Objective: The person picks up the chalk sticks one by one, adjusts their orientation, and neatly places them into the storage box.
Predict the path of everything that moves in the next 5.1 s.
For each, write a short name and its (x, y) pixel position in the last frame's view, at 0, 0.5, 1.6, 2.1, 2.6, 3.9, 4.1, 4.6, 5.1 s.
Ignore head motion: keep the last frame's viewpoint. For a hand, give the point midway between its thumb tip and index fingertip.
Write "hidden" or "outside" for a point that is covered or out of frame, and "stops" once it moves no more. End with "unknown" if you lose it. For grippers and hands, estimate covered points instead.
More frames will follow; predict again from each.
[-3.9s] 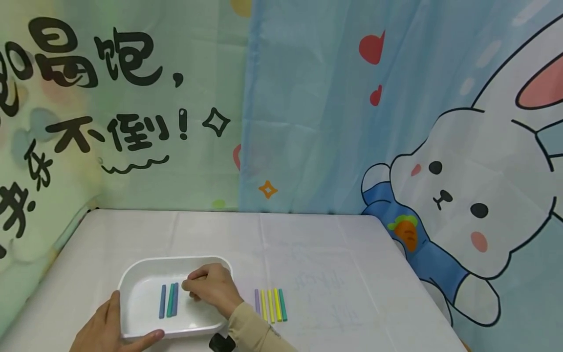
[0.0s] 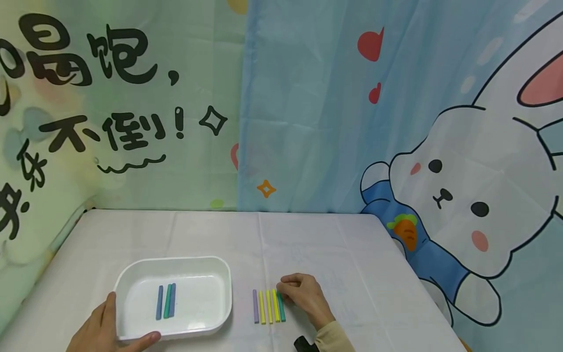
green chalk stick: (281, 307) (281, 308) (280, 303) (264, 286) (241, 281) (186, 281) (184, 282) (177, 283) (172, 286)
right hand: (297, 276) (298, 283) (298, 282) (284, 267) (264, 260) (215, 262) (213, 263) (205, 263) (201, 268)

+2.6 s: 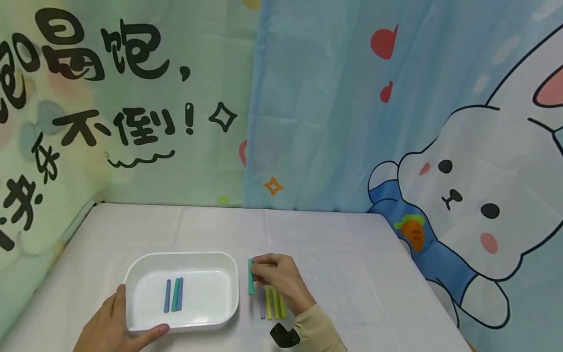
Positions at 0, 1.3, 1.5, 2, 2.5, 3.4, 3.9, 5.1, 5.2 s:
green chalk stick: (251, 278) (197, 277) (195, 277) (187, 278) (181, 281) (181, 289) (185, 291) stops
right hand: (272, 257) (223, 258) (221, 259) (213, 259) (209, 264) (209, 271) (211, 273) stops

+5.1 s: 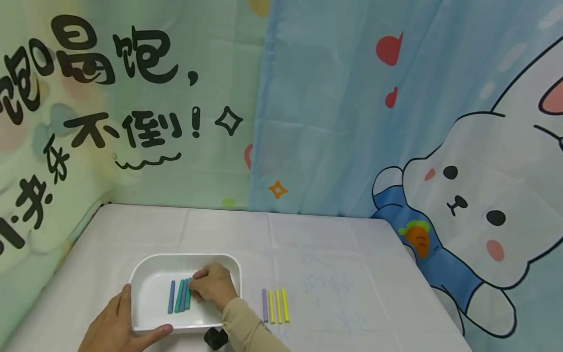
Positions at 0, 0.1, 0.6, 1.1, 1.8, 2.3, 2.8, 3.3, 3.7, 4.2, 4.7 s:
right hand: (216, 276) (217, 275) (227, 269) (252, 259) (284, 264) (299, 270) (304, 278) (303, 285) stops

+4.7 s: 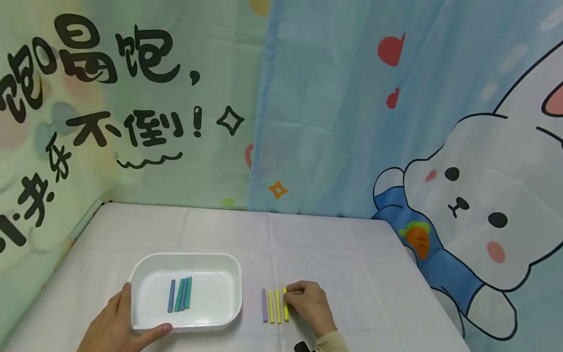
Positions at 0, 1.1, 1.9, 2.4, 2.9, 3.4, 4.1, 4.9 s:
bright yellow chalk stick: (286, 304) (272, 292) (240, 287) (216, 285) (201, 287) (197, 287) (195, 289) (194, 293)
right hand: (303, 285) (291, 273) (261, 266) (241, 265) (227, 267) (222, 268) (221, 271) (222, 275)

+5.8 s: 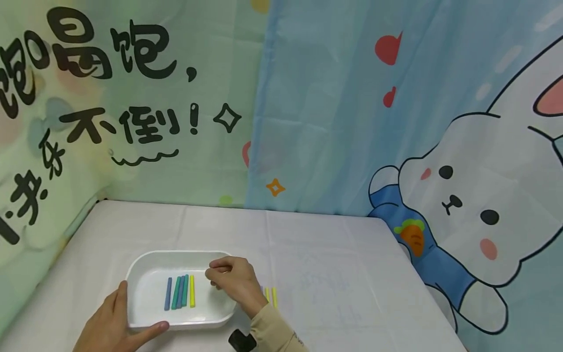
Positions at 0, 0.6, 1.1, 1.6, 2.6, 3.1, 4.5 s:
right hand: (231, 264) (249, 259) (265, 256) (278, 261) (295, 279) (293, 285) (289, 275)

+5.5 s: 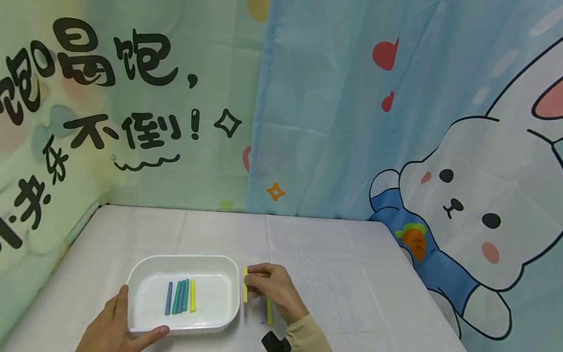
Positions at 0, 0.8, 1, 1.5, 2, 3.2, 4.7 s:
pale yellow chalk stick: (245, 286) (226, 278) (221, 279) (209, 281) (199, 284) (197, 293) (198, 298)
right hand: (267, 267) (249, 262) (245, 262) (233, 265) (224, 267) (223, 277) (219, 271)

